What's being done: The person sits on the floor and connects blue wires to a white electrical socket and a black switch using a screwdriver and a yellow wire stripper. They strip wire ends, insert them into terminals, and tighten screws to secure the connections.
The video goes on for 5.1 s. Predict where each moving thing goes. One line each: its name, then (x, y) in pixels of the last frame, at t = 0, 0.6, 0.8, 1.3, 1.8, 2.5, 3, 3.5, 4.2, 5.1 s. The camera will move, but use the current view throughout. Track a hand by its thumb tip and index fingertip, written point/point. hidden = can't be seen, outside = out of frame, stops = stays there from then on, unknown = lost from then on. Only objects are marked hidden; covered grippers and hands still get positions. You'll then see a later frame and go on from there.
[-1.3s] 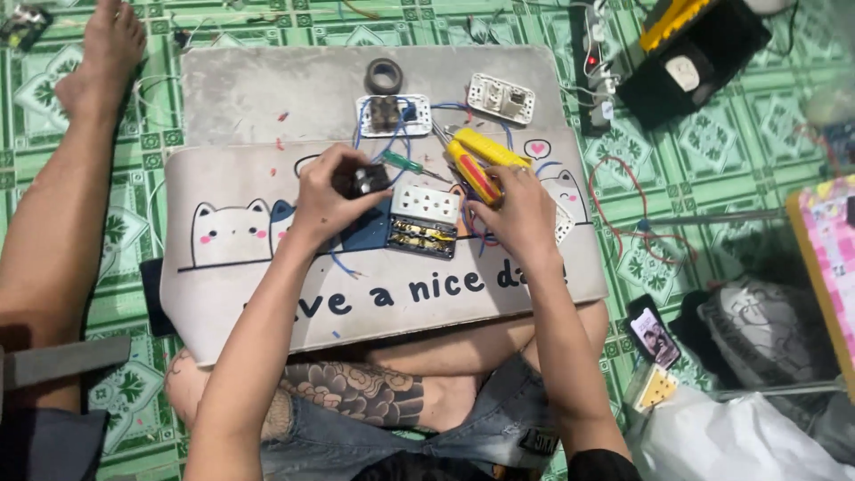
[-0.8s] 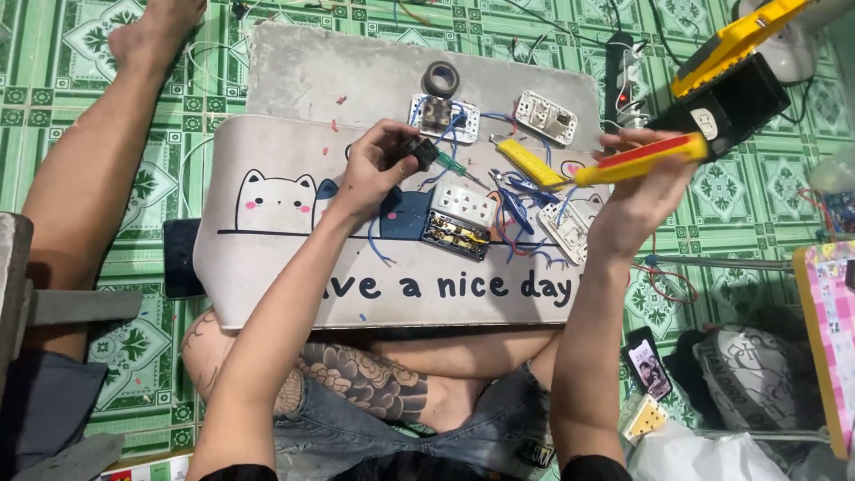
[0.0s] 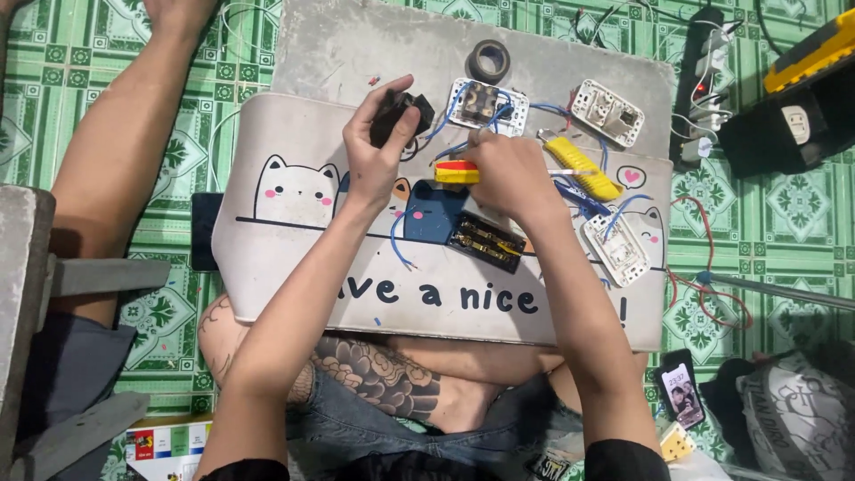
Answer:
black switch: (401, 118) (442, 138) (456, 149) (467, 175) (458, 175) (449, 174) (444, 180) (442, 192) (448, 195) (485, 211)
yellow and red screwdriver: (478, 172) (593, 171) (611, 176) (624, 184) (517, 228) (507, 227) (498, 223) (515, 214) (517, 203) (637, 183)
blue socket wire: (554, 239) (547, 209) (544, 201) (541, 201) hidden hidden hidden hidden hidden hidden
left hand: (414, 108)/(409, 82) (456, 149)/(445, 111) (463, 156)/(459, 123) (477, 189)/(483, 151) (475, 207)/(476, 141) (479, 210)/(479, 134) (479, 199)/(479, 169) (476, 211)/(475, 196) (466, 197)/(476, 190) (501, 211)/(503, 206)
right hand: (487, 174)/(471, 169) (555, 152)/(553, 142) (592, 148)/(588, 140) (617, 162)/(607, 159) (485, 203)/(488, 192) (479, 203)/(489, 200) (479, 206)/(482, 198) (486, 216)/(487, 207) (486, 201)/(509, 198) (626, 192)/(673, 155)

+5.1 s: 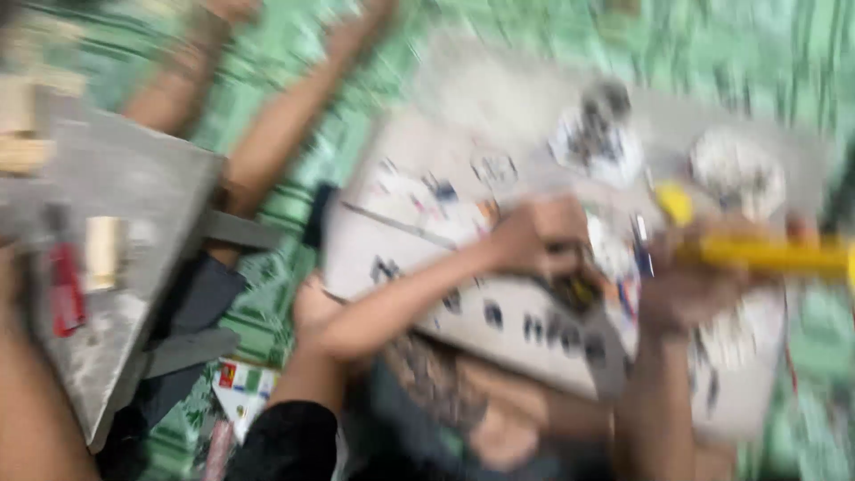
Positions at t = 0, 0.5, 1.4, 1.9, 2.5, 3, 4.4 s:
yellow and red screwdriver: (748, 254) (684, 250) (673, 251) (665, 259) (656, 260) (649, 242) (631, 220)
left hand: (581, 253)/(585, 249) (583, 259)/(602, 230) (591, 256)/(613, 225) (582, 256)/(614, 232) (579, 259)/(617, 231) (578, 257)/(603, 237) (579, 261)/(597, 236)
right hand: (731, 260)/(802, 230) (674, 268)/(721, 219) (650, 258)/(695, 220) (637, 273)/(686, 227) (636, 273)/(678, 228) (636, 254)/(657, 207) (592, 253)/(591, 230)

